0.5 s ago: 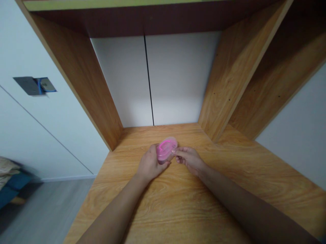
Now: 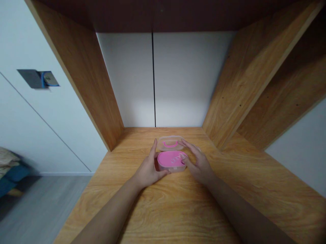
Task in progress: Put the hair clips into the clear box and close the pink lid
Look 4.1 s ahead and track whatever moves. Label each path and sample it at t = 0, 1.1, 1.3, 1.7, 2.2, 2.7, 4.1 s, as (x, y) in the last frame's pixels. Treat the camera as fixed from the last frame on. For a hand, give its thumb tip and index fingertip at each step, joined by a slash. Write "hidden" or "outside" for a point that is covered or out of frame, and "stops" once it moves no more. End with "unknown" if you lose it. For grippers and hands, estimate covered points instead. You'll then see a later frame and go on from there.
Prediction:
clear plastic box with hinged cover: (171, 161) (173, 162) (173, 162) (173, 163) (172, 164) (173, 160) (166, 154)
pink oval lid: (172, 159) (174, 160) (175, 160) (174, 160) (175, 160) (185, 145) (197, 147)
black hair clips: hidden hidden hidden hidden hidden (169, 166) (167, 160)
bunny-shaped gold hair clips: hidden hidden hidden hidden hidden (173, 163) (167, 157)
small elastic hair bands: (179, 159) (184, 159) (184, 159) (183, 160) (184, 158) (194, 148) hidden
left hand: (169, 171)/(155, 140) (169, 171)/(166, 151) (169, 172)/(166, 151) (170, 173)/(167, 153) (169, 172)/(166, 150) (168, 170)/(167, 154) (164, 163)/(160, 149)
right hand: (182, 156)/(181, 141) (179, 169)/(177, 152) (179, 169)/(177, 152) (177, 170)/(175, 152) (178, 170)/(177, 150) (185, 152)/(189, 140) (204, 140)/(202, 143)

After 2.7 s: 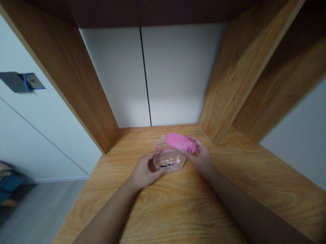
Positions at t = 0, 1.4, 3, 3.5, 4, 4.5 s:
clear plastic box with hinged cover: (169, 159) (162, 153) (162, 154) (163, 154) (163, 152) (167, 152)
pink oval lid: (181, 143) (194, 144) hidden (202, 138) stops
black hair clips: (166, 165) (163, 159) (163, 160) (163, 160) (157, 158) (163, 156)
bunny-shaped gold hair clips: (170, 162) (163, 157) (163, 157) (163, 157) (164, 154) (166, 155)
left hand: (165, 170)/(163, 153) (160, 163)/(156, 149) (160, 163)/(156, 149) (160, 163)/(156, 149) (161, 163)/(155, 144) (160, 164)/(165, 150)
right hand: (181, 150)/(185, 137) (200, 137)/(199, 139) unknown

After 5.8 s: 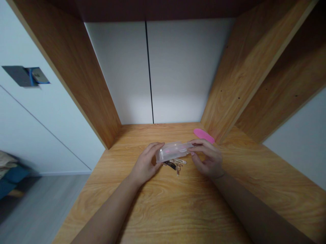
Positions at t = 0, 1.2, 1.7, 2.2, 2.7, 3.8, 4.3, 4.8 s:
clear plastic box with hinged cover: (173, 151) (168, 145) (163, 146) stops
left hand: (162, 160)/(165, 145) (159, 156)/(158, 140) (155, 150)/(156, 144) (153, 151)/(152, 140) (155, 150)/(156, 144) stops
right hand: (192, 153)/(189, 151) (188, 148)/(183, 140) (184, 152)/(179, 152) (185, 150)/(181, 150) (181, 159)/(177, 157) (180, 157)/(176, 159) (174, 171)/(172, 172) (173, 171)/(169, 164)

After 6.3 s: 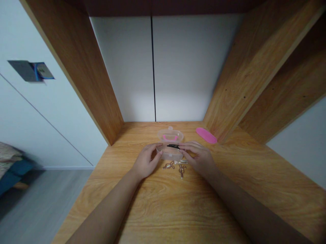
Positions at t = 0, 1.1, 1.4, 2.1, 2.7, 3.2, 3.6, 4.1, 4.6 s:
clear plastic box with hinged cover: (171, 148) (168, 145) (163, 143) (164, 143) (164, 143) (169, 147) (174, 151) stops
black hair clips: (173, 146) (169, 147) (164, 147) (164, 147) (164, 147) (169, 150) (174, 155) (174, 153) (172, 153)
straight gold hair clips: (181, 162) (181, 162) (184, 162) (180, 161) (179, 161) (183, 147) (179, 148) (179, 148) (174, 152)
left hand: (161, 152)/(164, 145) (158, 149)/(159, 143) (155, 147)/(155, 141) (155, 147)/(155, 141) (155, 147)/(155, 141) (161, 152)/(162, 144) (166, 160)/(168, 148) (166, 160)/(168, 148) (164, 158)/(165, 146)
right hand: (182, 150)/(178, 149) (190, 151)/(185, 149) (189, 162)/(183, 158) (182, 162)/(178, 161) (181, 163)/(177, 160) (185, 150)/(182, 147) (182, 151)/(179, 149) stops

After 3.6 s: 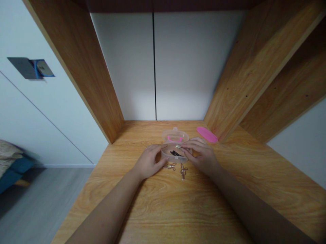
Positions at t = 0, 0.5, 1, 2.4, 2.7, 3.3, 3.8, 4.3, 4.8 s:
clear plastic box with hinged cover: (175, 150) (175, 150) (173, 149) (168, 144) (168, 143) (168, 144) (168, 144) (171, 146) (176, 149)
black hair clips: (175, 153) (175, 152) (173, 151) (167, 146) (167, 145) (166, 146) (166, 146) (170, 149) (175, 154)
straight gold hair clips: (181, 147) (181, 146) (176, 151) (172, 144) (172, 144) (172, 144) (172, 144) (173, 148) (177, 152)
bunny-shaped gold hair clips: (178, 169) (178, 169) (178, 169) (182, 170) (183, 173) (181, 171) (179, 164) (181, 147) (184, 145)
left hand: (167, 159)/(169, 147) (167, 159)/(169, 147) (165, 156)/(166, 145) (161, 151)/(161, 141) (161, 151)/(161, 141) (161, 151)/(161, 142) (161, 151)/(161, 141) (163, 155)/(164, 144) (166, 159)/(168, 147)
right hand: (183, 150)/(180, 148) (183, 150)/(180, 147) (184, 151)/(181, 149) (182, 169)/(176, 166) (186, 174)/(180, 171) (180, 172)/(177, 172) (178, 162)/(176, 164) (185, 147)/(183, 146) (187, 144)/(185, 142)

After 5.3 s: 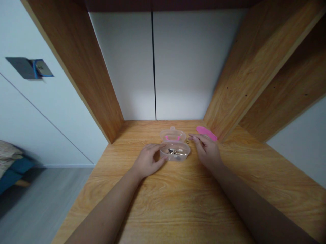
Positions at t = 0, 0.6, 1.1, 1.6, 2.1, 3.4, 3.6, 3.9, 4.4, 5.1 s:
clear plastic box with hinged cover: (175, 148) (169, 144) (169, 144) (169, 144) (169, 144) (169, 144) (170, 144) (169, 144) (169, 144) (172, 148)
pink oval lid: (206, 134) (206, 134) (206, 134) (206, 134) (206, 134) (206, 134) (205, 132) (205, 132) (202, 137) (176, 141)
black hair clips: (172, 151) (167, 147) (167, 146) (167, 147) (167, 146) (167, 147) (167, 147) (167, 146) (167, 147) (169, 149)
straight gold hair clips: (177, 152) (172, 145) (172, 145) (172, 145) (172, 145) (172, 145) (173, 145) (173, 145) (173, 145) hidden
bunny-shaped gold hair clips: (177, 151) (170, 146) (170, 146) (170, 147) (170, 146) (170, 147) (171, 146) (171, 146) (171, 147) (173, 150)
left hand: (165, 157)/(167, 146) (162, 152)/(162, 144) (162, 153)/(162, 143) (162, 153)/(162, 143) (162, 153)/(162, 144) (162, 153)/(162, 144) (162, 153)/(162, 144) (162, 153)/(163, 144) (162, 153)/(163, 144) (164, 155)/(159, 136)
right hand: (194, 139)/(189, 136) (194, 145)/(189, 144) (202, 145)/(197, 143) (192, 146)/(190, 145) (190, 149)/(189, 149) (198, 142)/(194, 140) (205, 141)/(204, 134) (204, 142)/(203, 139) (204, 142)/(205, 134) (186, 150)/(179, 142)

